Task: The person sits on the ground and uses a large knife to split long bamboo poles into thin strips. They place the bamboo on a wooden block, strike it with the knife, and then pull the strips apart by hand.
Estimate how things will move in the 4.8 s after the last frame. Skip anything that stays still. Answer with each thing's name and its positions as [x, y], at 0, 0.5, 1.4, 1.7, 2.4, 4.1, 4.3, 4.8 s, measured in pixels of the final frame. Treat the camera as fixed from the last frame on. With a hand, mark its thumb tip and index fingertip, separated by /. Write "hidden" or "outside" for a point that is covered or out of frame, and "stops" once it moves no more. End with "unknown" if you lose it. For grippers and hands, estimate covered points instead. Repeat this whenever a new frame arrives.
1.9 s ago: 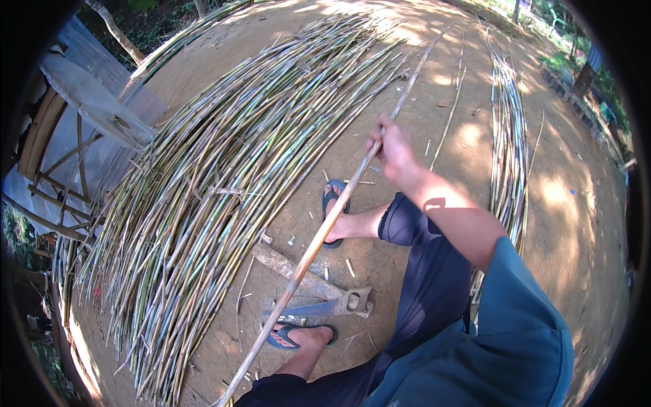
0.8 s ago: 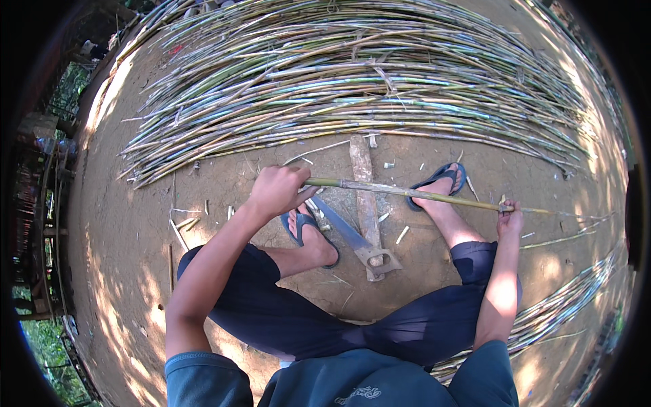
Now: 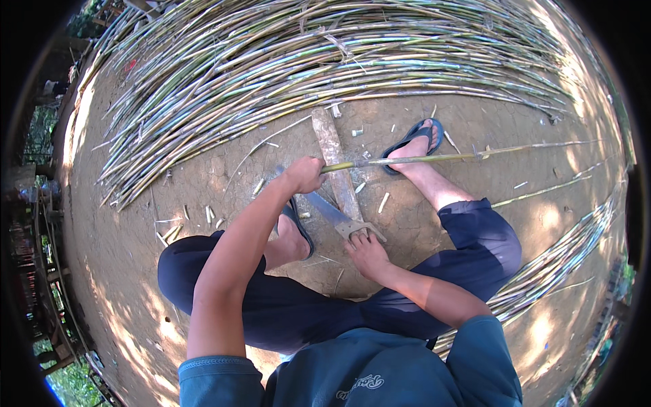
long bamboo pole: [448, 158] [465, 130] [462, 146] [464, 149] [463, 160] [461, 165] [461, 162] [457, 162]
hand saw with wooden handle: [340, 219] [364, 245] [366, 241] [372, 239] [374, 248] [366, 212] [385, 263] [385, 263]
left hand: [326, 177]/[321, 171] [337, 139]/[330, 136] [327, 161]/[324, 162] [336, 167]/[331, 168] [338, 177]/[336, 179] [339, 186]/[339, 185] stops
right hand: [356, 251]/[349, 236] [379, 282]/[379, 254] [373, 284]/[383, 254] [375, 287]/[387, 256] [379, 297]/[389, 264] [377, 260]/[383, 231] [390, 305]/[397, 276] [387, 305]/[397, 275]

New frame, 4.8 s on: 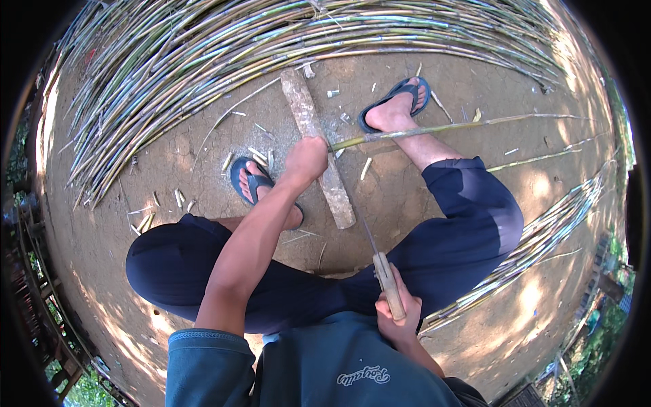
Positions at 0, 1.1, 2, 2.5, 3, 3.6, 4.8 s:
long bamboo pole: [450, 126] [450, 123] [444, 119] [440, 120] [435, 115] [437, 117] [433, 112]
hand saw with wooden handle: [373, 246] [343, 176] [342, 180] [347, 194] [353, 217] [352, 206] [355, 215]
right hand: [377, 289]/[387, 255] [363, 234]/[367, 200] [362, 240]/[365, 207] [365, 246]/[366, 211] [371, 269]/[374, 234] [370, 258]/[372, 222] [371, 265]/[373, 227]

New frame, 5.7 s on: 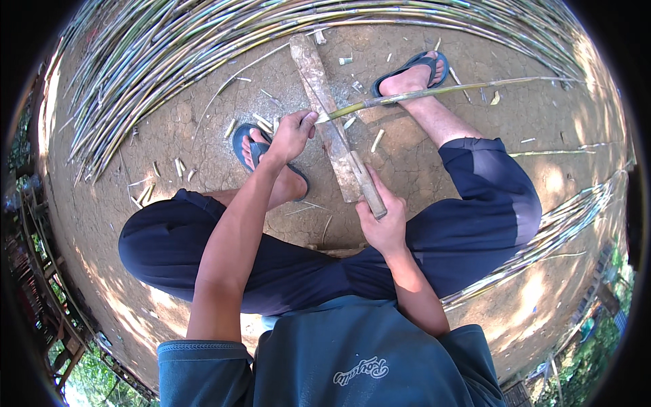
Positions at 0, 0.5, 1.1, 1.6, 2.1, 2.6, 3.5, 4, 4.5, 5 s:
hand saw with wooden handle: [349, 152] [348, 149] [342, 145] [343, 145] [341, 147] [352, 152] [373, 179] [373, 185] [373, 191] [367, 179]
left hand: [318, 116]/[314, 127] [327, 128]/[314, 120] [324, 126]/[312, 126] [322, 123]/[313, 123] [320, 117]/[316, 134] [322, 116]/[315, 129] [340, 122]/[330, 124] [340, 121]/[327, 124] [332, 124]/[323, 126] [325, 125]/[323, 126]
right hand: [365, 201]/[368, 166] [365, 198]/[368, 164] [360, 193]/[361, 162] [360, 188]/[363, 159] [356, 189]/[359, 158] [366, 193]/[374, 163] [384, 232]/[390, 195] [386, 237]/[393, 200] [387, 244]/[393, 207] [382, 234]/[387, 197]

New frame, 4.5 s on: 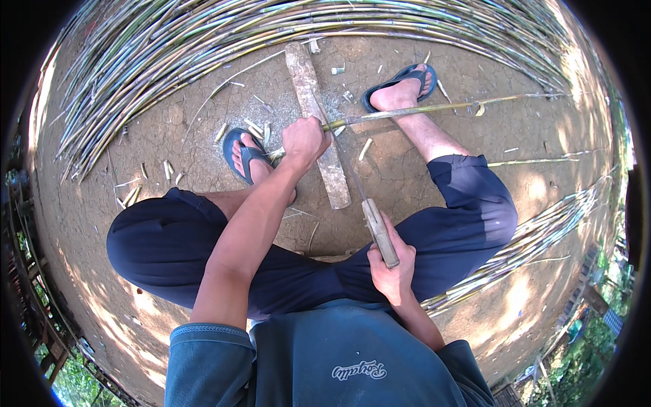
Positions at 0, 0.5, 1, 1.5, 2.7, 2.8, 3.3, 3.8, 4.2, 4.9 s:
hand saw with wooden handle: [363, 196] [357, 184] [350, 168] [351, 177] [354, 172] [347, 161] [354, 181] [370, 211] [358, 181] [350, 153]
right hand: [376, 248]/[382, 212] [372, 238]/[376, 202] [368, 224]/[371, 191] [370, 228]/[374, 194] [370, 229]/[375, 194] [365, 216]/[370, 182] [371, 229]/[374, 195] [378, 252]/[385, 217] [372, 232]/[375, 198] [367, 207]/[371, 175]

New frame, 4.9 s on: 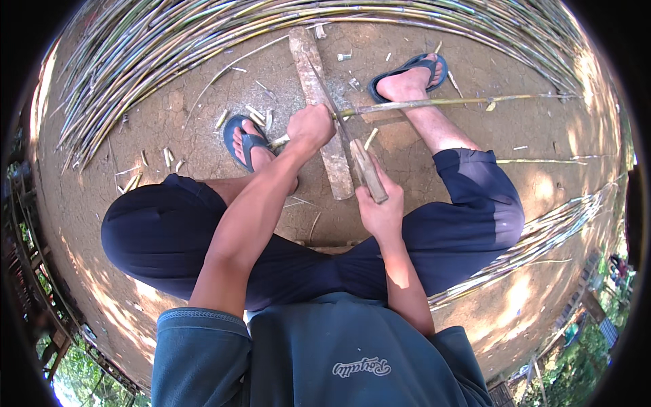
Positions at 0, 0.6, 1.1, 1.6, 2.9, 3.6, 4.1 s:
hand saw with wooden handle: [350, 143] [373, 206] [366, 182] [354, 160] [353, 187] [344, 179] [335, 134]
left hand: [324, 123]/[320, 123] [319, 122]/[314, 122] [314, 118]/[308, 119] [322, 125]/[315, 125] [312, 127]/[307, 126] [305, 119]/[300, 119] [312, 126]/[309, 126]
right hand: [367, 200]/[372, 167] [381, 249]/[386, 212] [381, 237]/[386, 200] [369, 221]/[374, 186] [364, 232]/[368, 197] [358, 220]/[362, 184] [353, 195]/[356, 162]

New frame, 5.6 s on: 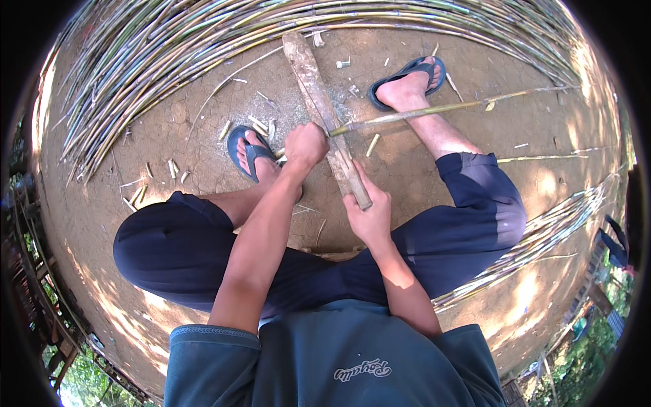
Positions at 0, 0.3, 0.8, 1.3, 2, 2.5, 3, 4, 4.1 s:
long bamboo pole: [450, 108] [447, 104] [457, 103] [459, 100] [456, 100] [446, 95] [448, 99] [463, 89] [463, 89]
hand saw with wooden handle: [336, 152] [342, 145] [359, 138] [352, 150] [354, 196] [345, 182] [336, 161] [307, 122] [295, 118]
left hand: [321, 139]/[316, 139] [320, 137]/[315, 137] [320, 129]/[326, 146] [321, 140]/[319, 134] [323, 141]/[318, 141] [316, 137]/[315, 138] [317, 143]/[312, 143] [231, 112]/[225, 107] [237, 117]/[232, 111]
right hand: [353, 197]/[355, 163] [360, 194]/[365, 159] [369, 188]/[377, 156] [365, 199]/[372, 163] [365, 254]/[374, 213] [358, 248]/[367, 204] [353, 221]/[357, 184] [319, 175]/[310, 139] [318, 173]/[309, 136]

